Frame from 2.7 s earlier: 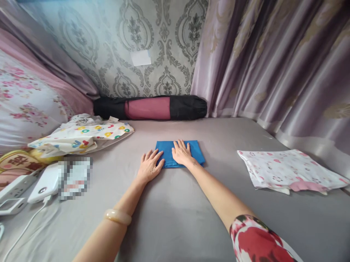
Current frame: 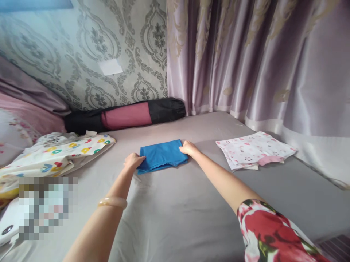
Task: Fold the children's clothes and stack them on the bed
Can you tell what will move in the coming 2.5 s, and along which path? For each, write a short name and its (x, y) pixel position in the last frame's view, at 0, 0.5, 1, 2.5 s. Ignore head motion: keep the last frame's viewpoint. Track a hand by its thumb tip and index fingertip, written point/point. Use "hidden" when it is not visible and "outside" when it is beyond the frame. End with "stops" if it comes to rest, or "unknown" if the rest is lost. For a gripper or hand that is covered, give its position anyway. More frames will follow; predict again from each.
folded blue garment: (161, 156) (162, 156) (163, 154) (258, 146)
left hand: (145, 157)/(141, 160) (144, 154)/(140, 155) (150, 149)/(142, 151) (239, 146)/(235, 148)
right hand: (181, 148)/(182, 147) (180, 146)/(182, 146) (181, 143)/(183, 142) (279, 131)/(280, 133)

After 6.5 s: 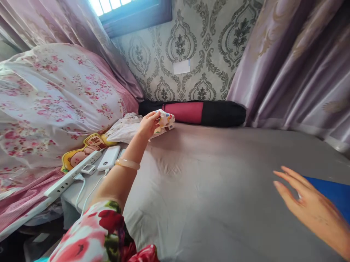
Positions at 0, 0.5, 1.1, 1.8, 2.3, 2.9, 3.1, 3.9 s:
white child's shirt with colorful letters: (162, 122) (196, 142) (215, 154) (224, 168) (226, 166) (226, 167) (227, 167) (222, 152)
left hand: (162, 111)/(160, 114) (213, 131)/(211, 135) (208, 147)/(208, 139) (229, 154)/(225, 161) (203, 152)/(202, 154) (198, 156)/(196, 159) (193, 145)/(192, 148) (190, 121)/(191, 124)

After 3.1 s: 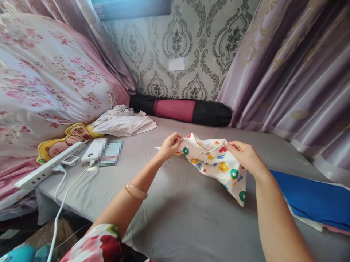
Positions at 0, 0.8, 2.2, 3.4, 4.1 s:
white child's shirt with colorful letters: (211, 161) (207, 150) (218, 111) hidden (195, 170)
left hand: (183, 140)/(181, 143) (181, 116)/(182, 119) (184, 74)/(184, 75) outside (175, 124)/(176, 125)
right hand: (224, 145)/(223, 148) (238, 126)/(239, 128) (249, 79)/(244, 83) (344, 21)/(329, 35) (216, 130)/(215, 131)

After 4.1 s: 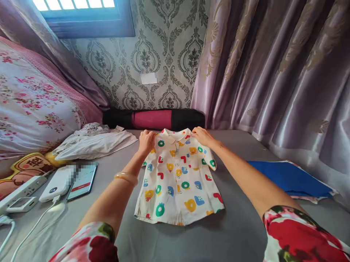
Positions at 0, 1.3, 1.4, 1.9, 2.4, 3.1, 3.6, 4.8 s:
white child's shirt with colorful letters: (178, 177) (178, 173) (178, 173) (178, 172) stops
left hand: (154, 135)/(156, 135) (169, 138)/(167, 141) (169, 139)/(167, 141) (165, 140)/(163, 141) unknown
right hand: (193, 134)/(192, 135) (186, 137)/(189, 142) (186, 138)/(189, 142) (187, 140)/(188, 141) (201, 144)/(204, 144) (207, 144)/(204, 144) (212, 161)/(211, 163) (211, 183)/(216, 188)

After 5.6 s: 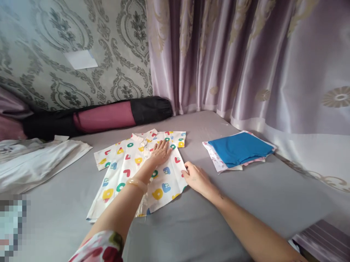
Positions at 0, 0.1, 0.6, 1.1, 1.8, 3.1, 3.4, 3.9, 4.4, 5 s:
white child's shirt with colorful letters: (141, 171) (141, 170) (141, 170) (139, 170) (141, 174) (144, 176) (145, 177) (145, 176) (145, 177) (148, 178)
left hand: (172, 148)/(169, 142) (172, 147)/(170, 143) (190, 140)/(186, 138) (182, 133)/(182, 135) (152, 136)/(151, 136) (148, 144)/(148, 137) (148, 146)/(147, 133) (153, 145)/(156, 143) (156, 146)/(159, 145) (154, 147)/(153, 143)
right hand: (184, 171)/(184, 170) (184, 172)/(184, 170) (186, 172)/(185, 172) (182, 177)/(180, 174) (175, 186)/(164, 180) (157, 144)/(158, 139) (158, 139)/(157, 135) (162, 142)/(158, 134) (159, 134)/(156, 131) (151, 135)/(151, 134)

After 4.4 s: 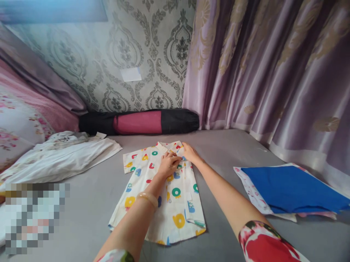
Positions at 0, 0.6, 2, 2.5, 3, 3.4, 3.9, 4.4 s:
white child's shirt with colorful letters: (163, 191) (164, 193) (162, 193) (163, 182) (158, 187) (163, 192) (169, 190) (170, 190)
left hand: (180, 160)/(182, 160) (176, 161)/(176, 156) (124, 200)/(120, 205) (123, 201)/(121, 206) (122, 201)/(120, 207) (129, 196)/(126, 200) (141, 195)/(139, 199) (149, 193)/(147, 200)
right hand: (183, 148)/(180, 144) (175, 148)/(174, 146) (155, 148)/(155, 148) (123, 165)/(127, 157) unknown

